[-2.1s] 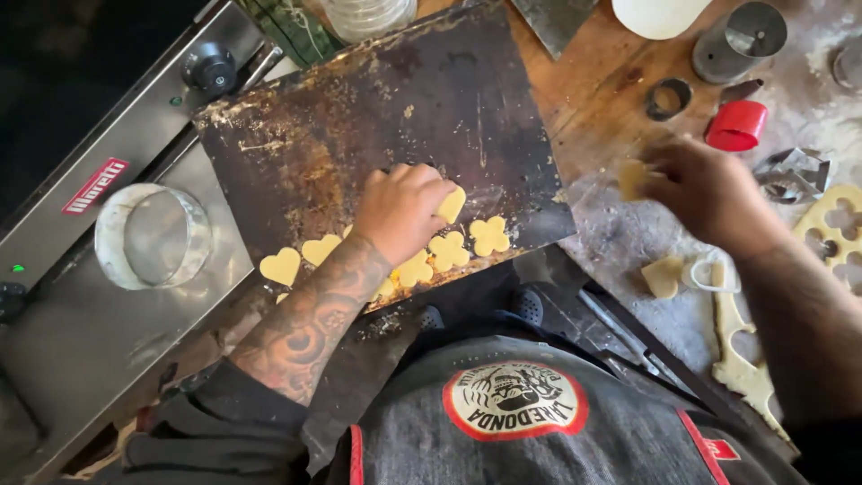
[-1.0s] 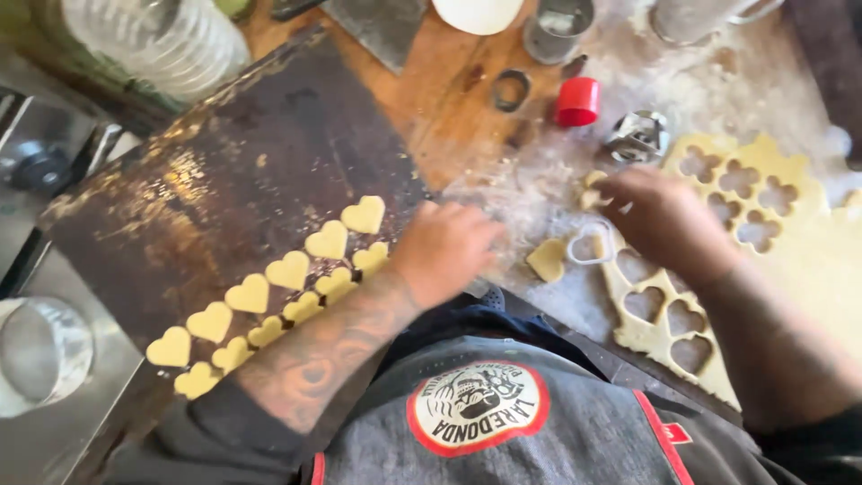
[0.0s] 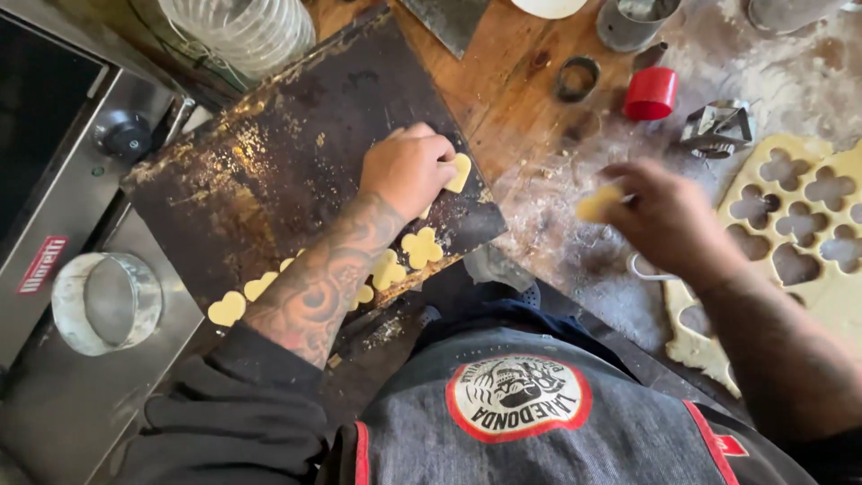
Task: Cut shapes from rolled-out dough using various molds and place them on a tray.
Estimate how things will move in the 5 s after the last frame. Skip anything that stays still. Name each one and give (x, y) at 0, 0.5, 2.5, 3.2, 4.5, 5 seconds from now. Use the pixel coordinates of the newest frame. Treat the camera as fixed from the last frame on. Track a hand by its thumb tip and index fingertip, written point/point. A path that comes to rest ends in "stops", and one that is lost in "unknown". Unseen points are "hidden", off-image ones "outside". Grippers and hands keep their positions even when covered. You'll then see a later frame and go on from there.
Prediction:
heart-shaped dough piece: (458, 171) (459, 172) (484, 140) stops
heart-shaped dough piece: (599, 203) (460, 224) (486, 188) stops
multi-sided metal cookie cutter: (717, 129) (717, 129) (717, 129) (788, 230) outside (822, 330)
left hand: (450, 175)/(446, 166) (448, 186)/(461, 165) (635, 258)/(639, 217) (765, 256)/(835, 195) outside outside
right hand: (605, 213)/(607, 181) (474, 224)/(476, 204) outside (775, 330)/(832, 285) outside (860, 396)/(838, 282)

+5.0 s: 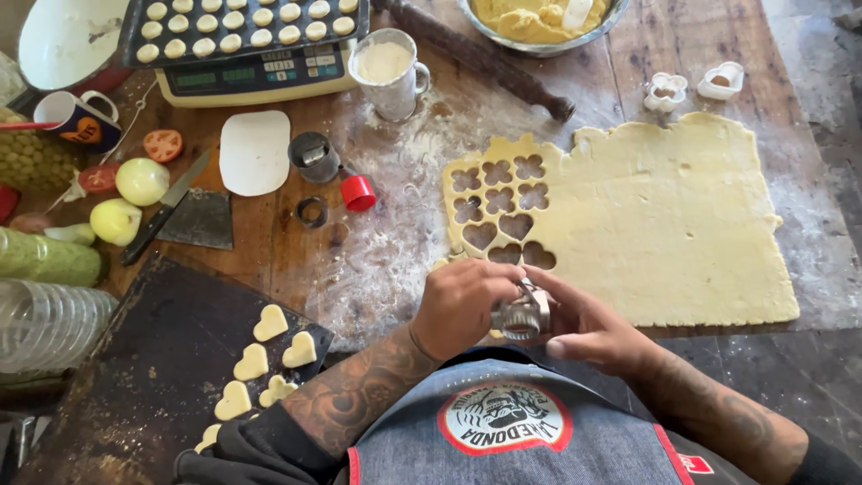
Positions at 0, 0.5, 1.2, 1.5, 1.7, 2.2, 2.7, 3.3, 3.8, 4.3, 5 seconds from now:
multi-sided metal cookie cutter: (520, 311) (511, 293) (504, 286) (524, 282) (537, 289) (620, 292) (652, 300) (638, 296) (632, 261) (624, 225) (551, 166)
gray metal cylinder cup: (314, 156) (314, 156) (314, 156) (314, 156) (314, 156) (299, 165) (296, 169) (296, 184) stops
left hand: (505, 290)/(510, 291) (485, 325)/(489, 271) (489, 319)/(488, 262) (505, 320)/(501, 268) (498, 313)/(502, 271) (316, 178)/(267, 140) (307, 179)/(280, 145) (311, 200)/(276, 180) (380, 264)/(345, 230) (378, 266)/(344, 236) (379, 268)/(344, 242)
right hand: (551, 345)/(517, 271) (518, 324)/(513, 265) (517, 316)/(517, 259) (528, 311)/(529, 255) (545, 305)/(539, 256) (629, 305)/(620, 270) (666, 302)/(654, 282) (668, 290)/(645, 275) (680, 249)/(636, 236) (655, 218)/(629, 198) (558, 187)/(546, 142)

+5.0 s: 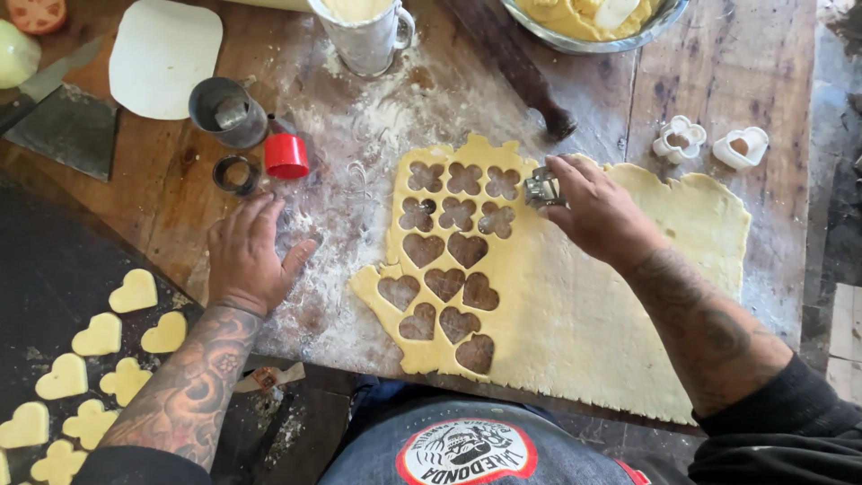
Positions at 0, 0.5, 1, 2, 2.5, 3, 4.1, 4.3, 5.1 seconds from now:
multi-sided metal cookie cutter: (545, 189) (540, 179) (616, 162) (539, 180) (539, 220) (534, 220) (333, 164) (453, 150) (505, 244)
diamond-shaped dough piece: hidden hidden (599, 156) (331, 223) stops
diamond-shaped dough piece: hidden hidden hidden hidden hidden hidden (323, 182) (343, 185) (343, 185)
left hand: (313, 242)/(276, 196) (315, 240)/(281, 196) (314, 239)/(282, 193) (291, 240)/(278, 205) (302, 236)/(285, 199) (306, 236)/(285, 197) (291, 240)/(274, 206) (298, 241)/(284, 207) (301, 238)/(291, 203)
right hand: (545, 214)/(550, 159) (527, 195)/(541, 151) (663, 137)/(627, 124) (538, 195)/(556, 152) (536, 244)/(541, 187) (518, 251)/(544, 174) (324, 163)/(323, 150) (473, 125)/(464, 119) (504, 246)/(505, 224)

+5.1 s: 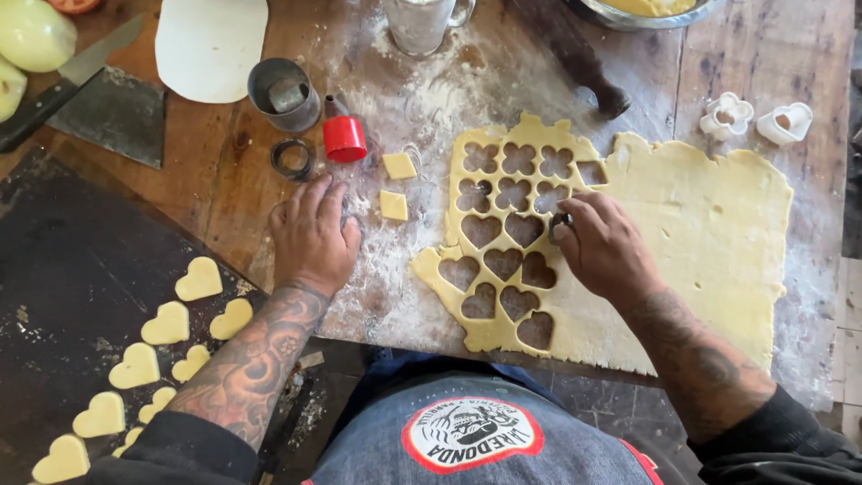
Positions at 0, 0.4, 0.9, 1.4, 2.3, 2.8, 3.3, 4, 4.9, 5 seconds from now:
multi-sided metal cookie cutter: (563, 224) (572, 230) (556, 215) (443, 111) (593, 267) (579, 269) (470, 235) (616, 248) (662, 187) (618, 176)
diamond-shaped dough piece: hidden hidden hidden (424, 110) (412, 135) stops
diamond-shaped dough piece: hidden hidden hidden hidden hidden hidden (449, 232) (376, 246) stops
left hand: (351, 221)/(340, 185) (350, 219)/(340, 182) (353, 219)/(339, 182) (342, 225)/(324, 188) (364, 223)/(348, 185) (369, 223)/(346, 184) (357, 223)/(337, 184) (353, 220)/(348, 180) (344, 219)/(335, 177) (341, 223)/(329, 181)
right hand: (561, 226)/(564, 204) (564, 270)/(590, 195) (543, 229)/(555, 188) (432, 139)/(448, 76) (579, 295)/(598, 234) (571, 285)/(576, 241) (467, 271)/(485, 190) (613, 271)/(629, 220) (666, 184)/(644, 177) (637, 164)/(620, 146)

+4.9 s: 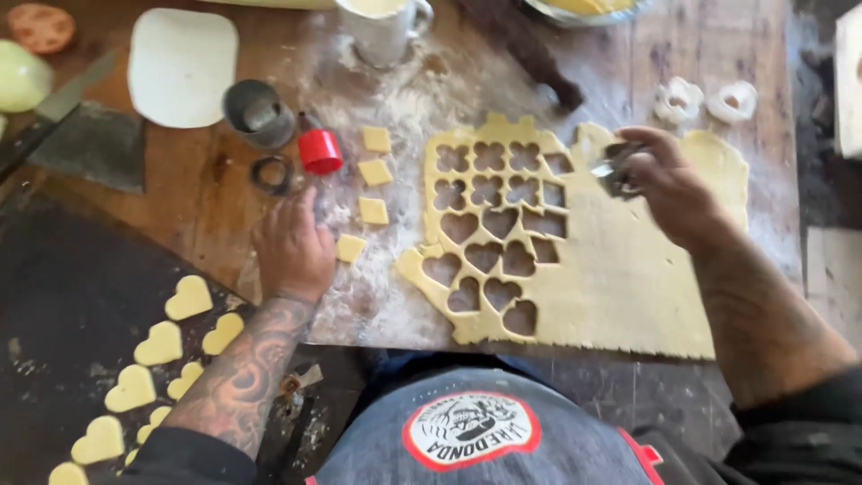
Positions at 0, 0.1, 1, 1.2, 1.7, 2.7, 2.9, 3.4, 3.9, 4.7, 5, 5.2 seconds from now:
multi-sided metal cookie cutter: (620, 168) (578, 162) (583, 171) (593, 285) (566, 285) (422, 215) (553, 195) (595, 257) (582, 257) (382, 254) (507, 219) (623, 287)
diamond-shaped dough piece: (349, 248) (349, 248) (349, 248) (349, 248) (349, 248) (349, 248) (349, 248) (349, 248) (349, 248) (327, 217) (331, 200) (338, 199)
diamond-shaped dough piece: hidden hidden hidden hidden hidden (391, 218) (411, 225) stops
left hand: (324, 228)/(310, 188) (321, 232)/(305, 192) (337, 239)/(321, 199) (339, 231)/(327, 192) (337, 230)/(324, 193) (322, 235)/(307, 196) (331, 232)/(318, 193) (340, 227)/(325, 190) (342, 227)/(320, 192) (330, 257)/(301, 209) (324, 254)/(312, 214) (339, 253)/(326, 216)
right hand: (622, 165)/(603, 161) (593, 148)/(577, 134) (574, 191)/(589, 154) (586, 307)/(591, 268) (557, 314)/(556, 278) (423, 235)/(421, 192) (559, 206)/(563, 172) (592, 281)/(597, 232) (581, 279)/(584, 236) (382, 281)/(376, 230) (503, 235)/(516, 194) (605, 300)/(623, 261)

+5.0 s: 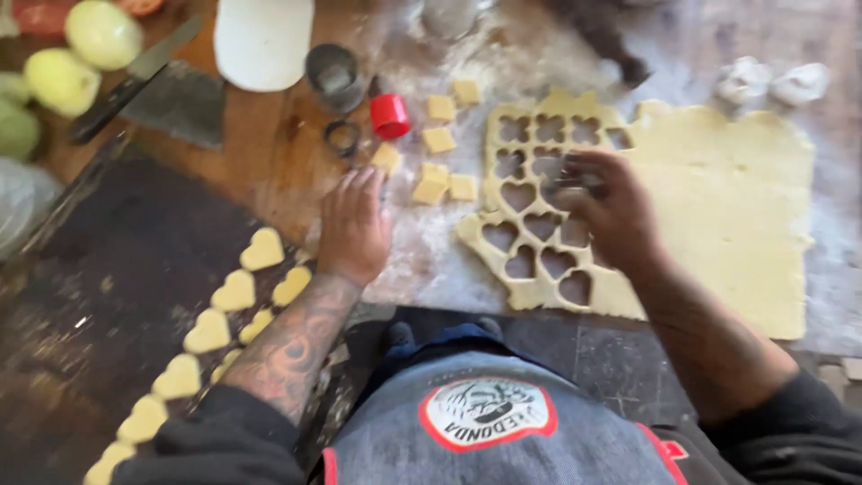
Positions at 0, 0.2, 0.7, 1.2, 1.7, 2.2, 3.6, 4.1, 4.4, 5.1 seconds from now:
multi-sided metal cookie cutter: (572, 182) (680, 260) (648, 269) (652, 225) (502, 196) (642, 300) (463, 242) (671, 256) (663, 304) (641, 300)
left hand: (382, 206)/(377, 164) (397, 207)/(391, 167) (403, 212)/(391, 169) (407, 208)/(393, 167) (381, 211)/(379, 172) (400, 209)/(399, 166) (409, 220)/(389, 166) (407, 213)/(396, 168) (414, 215)/(401, 168) (408, 214)/(392, 166)
right hand: (566, 198)/(585, 157) (659, 272)/(683, 234) (636, 290)/(649, 244) (636, 243)/(639, 201) (492, 221)/(498, 175) (632, 324)/(645, 276) (455, 261)/(471, 220) (658, 269)/(675, 232) (656, 329)/(665, 281) (647, 320)/(641, 279)

